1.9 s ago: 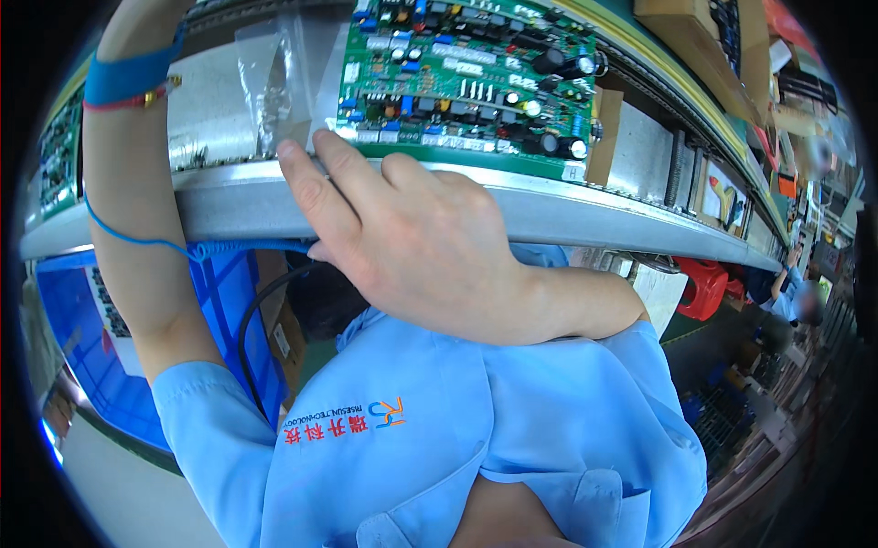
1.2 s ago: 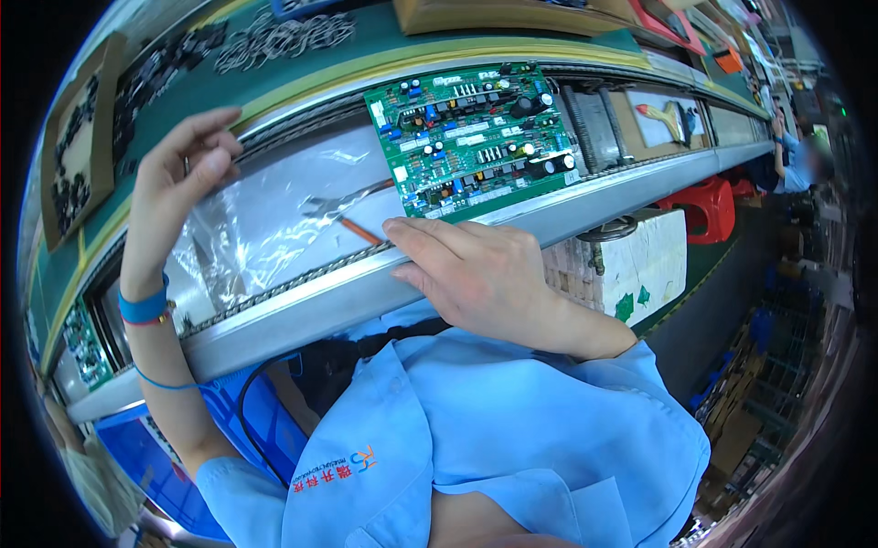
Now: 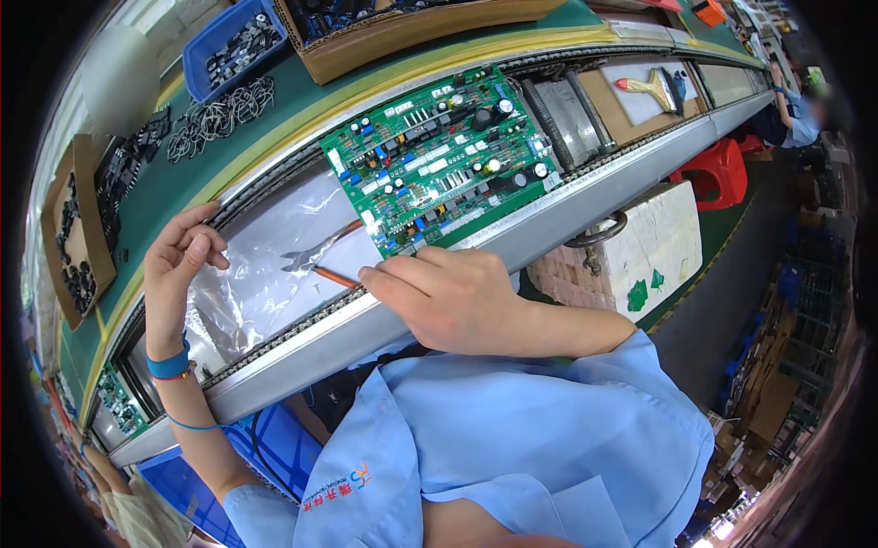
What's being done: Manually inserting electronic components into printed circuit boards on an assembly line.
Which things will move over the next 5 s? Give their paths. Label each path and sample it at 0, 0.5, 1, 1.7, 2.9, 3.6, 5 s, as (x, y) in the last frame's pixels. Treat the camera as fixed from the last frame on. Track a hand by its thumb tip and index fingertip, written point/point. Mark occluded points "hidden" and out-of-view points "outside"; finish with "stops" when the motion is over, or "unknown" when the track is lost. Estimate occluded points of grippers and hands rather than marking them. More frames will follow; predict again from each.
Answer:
green circuit board with large capacitors: (442, 162) (442, 162) (535, 97) (623, 71) (650, 79) (630, 71) (630, 71)
green circuit board: (121, 401) (121, 401) (121, 401) (130, 375) (260, 260) stops
left hand: (206, 233)/(214, 205) (201, 232)/(210, 203) (195, 238)/(200, 202) (109, 405)/(117, 405) (150, 251)/(150, 247) (177, 162)/(173, 149) (203, 217)/(211, 200)
right hand: (401, 294)/(371, 274) (400, 290)/(373, 272) (521, 156)/(519, 143) (620, 117)/(621, 112) (699, 83)/(706, 85) (694, 58)/(693, 50) (233, 122)/(240, 117)

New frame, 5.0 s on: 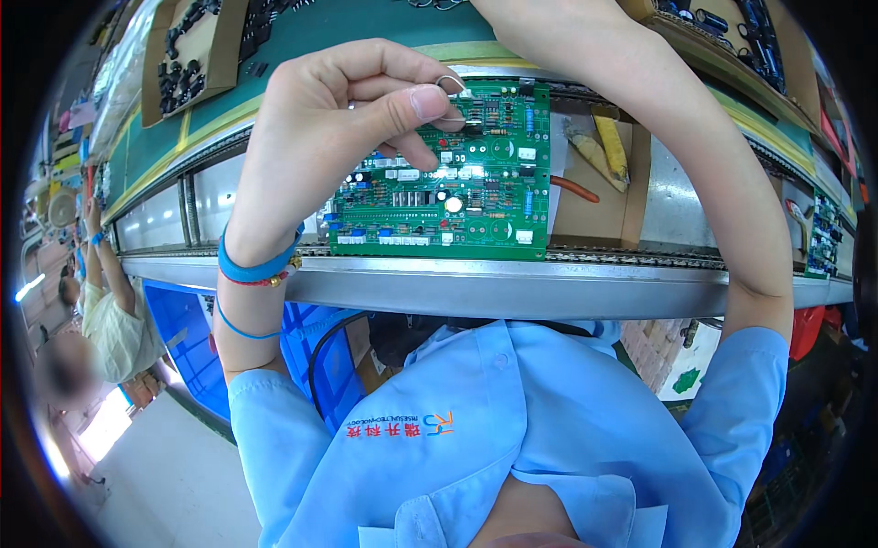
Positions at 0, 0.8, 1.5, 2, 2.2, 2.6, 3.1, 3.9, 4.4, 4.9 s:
bent silver wire loop: (450, 86) (503, 131) hidden hidden hidden hidden hidden hidden hidden hidden
black diode with bent leads: hidden hidden hidden hidden hidden hidden hidden (603, 106) (585, 128) (563, 120)
left hand: (439, 96)/(448, 80) (480, 128)/(493, 109) (486, 114)/(523, 108) (479, 120)/(516, 113) (477, 121)/(517, 113) (476, 121)/(516, 114) (478, 135)/(517, 124) (459, 54)/(507, 35) outside outside
right hand: (494, 6)/(502, 6) (433, 6)/outside (437, 15)/(429, 11) (466, 66)/(457, 60) (490, 73)/(478, 65) (536, 85)/(521, 75) (595, 101)/(577, 87) (603, 102)/(587, 100) (590, 140)/(570, 95) (574, 123)/(562, 97)

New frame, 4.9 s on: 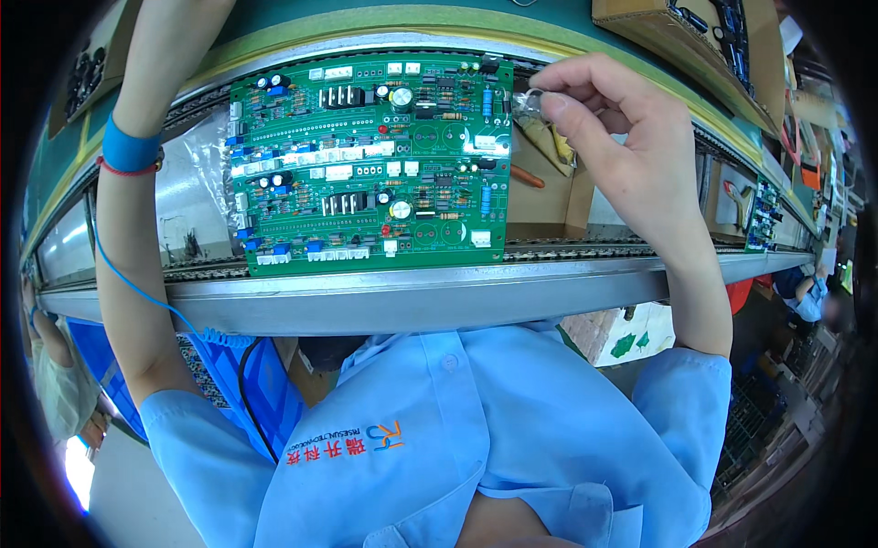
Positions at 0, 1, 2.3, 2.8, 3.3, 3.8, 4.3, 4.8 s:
black diode with bent leads: (530, 104) (521, 100) (505, 109) (513, 105) hidden hidden hidden hidden
bent silver wire loop: hidden hidden hidden (435, 69) (466, 204) hidden hidden hidden
left hand: outside outside outside (363, 83)/(411, 50) (397, 201)/(448, 176) (405, 230)/(468, 194) (405, 216)/(473, 195) (403, 220)/(471, 199)
right hand: (543, 109)/(530, 79) (532, 107)/(529, 85) (523, 122)/(512, 82) (521, 121)/(509, 81) outside outside (510, 7)/outside (509, 7)/outside

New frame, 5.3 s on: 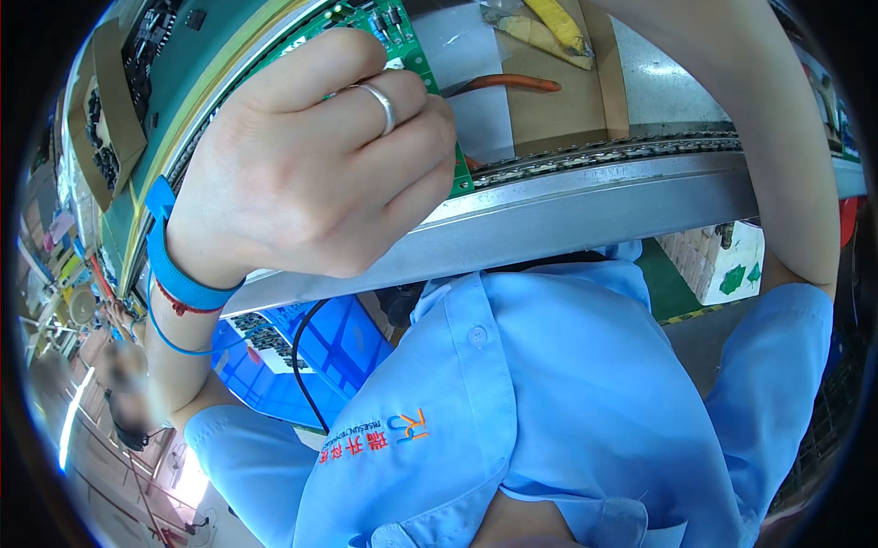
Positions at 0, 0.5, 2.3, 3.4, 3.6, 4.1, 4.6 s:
green circuit board: (377, 68) (377, 68) (377, 68) (377, 68) (377, 68) (349, 119) (366, 122)
black diode with bent leads: hidden (512, 47) (501, 97) (495, 101) (495, 101) hidden hidden
left hand: (361, 182)/(421, 135) (244, 118)/(247, 80) (196, 235)/(192, 222) (165, 148)/(163, 130) (221, 167)/(228, 177) (241, 176)/(243, 180) (112, 161)/(113, 157)
right hand: outside (504, 63)/(468, 17) (485, 115)/(482, 103) unknown

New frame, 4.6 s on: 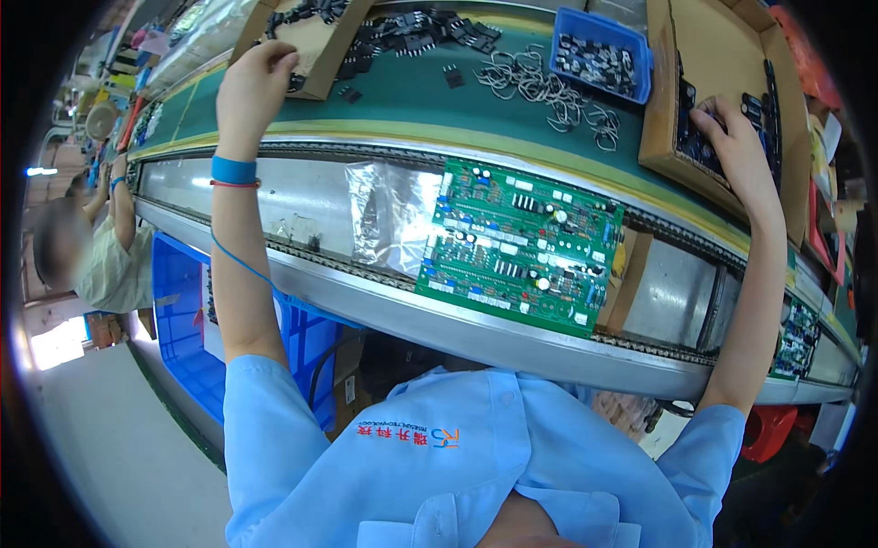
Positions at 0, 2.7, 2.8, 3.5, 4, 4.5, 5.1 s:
black and blue capacitor: hidden hidden hidden (708, 189) (627, 240) (593, 246) (583, 247)
left hand: (292, 54)/(289, 51) (538, 233)/(551, 220) (537, 233)/(551, 217) (290, 65)/(277, 66) (277, 61)/(279, 62) (297, 54)/(311, 37) (493, 280)/(500, 246)

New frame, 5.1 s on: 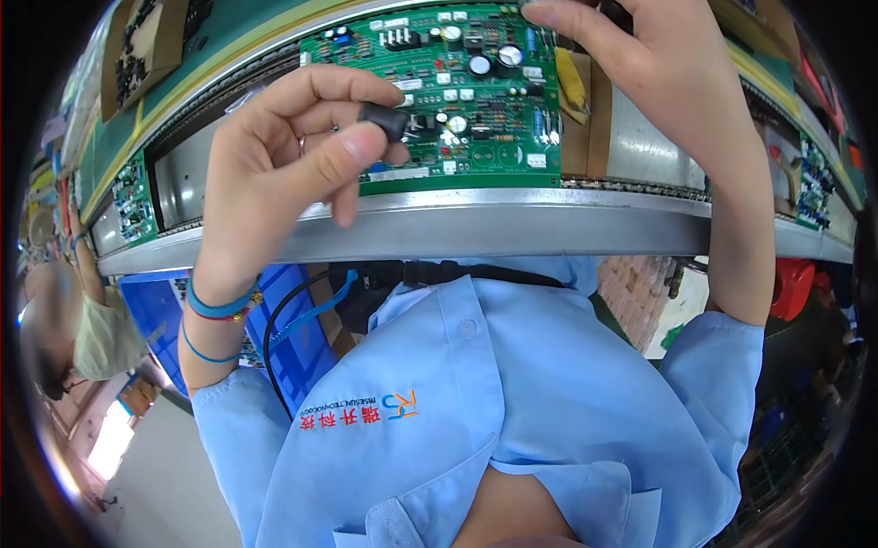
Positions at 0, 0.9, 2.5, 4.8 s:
black cylindrical inductor: (384, 121) (483, 152) (498, 160) (498, 160)
left hand: (380, 135)/(388, 94) (456, 163)/(476, 133) outside unknown
right hand: (548, 5)/outside outside (557, 168)/(532, 140) (542, 163)/(531, 130)

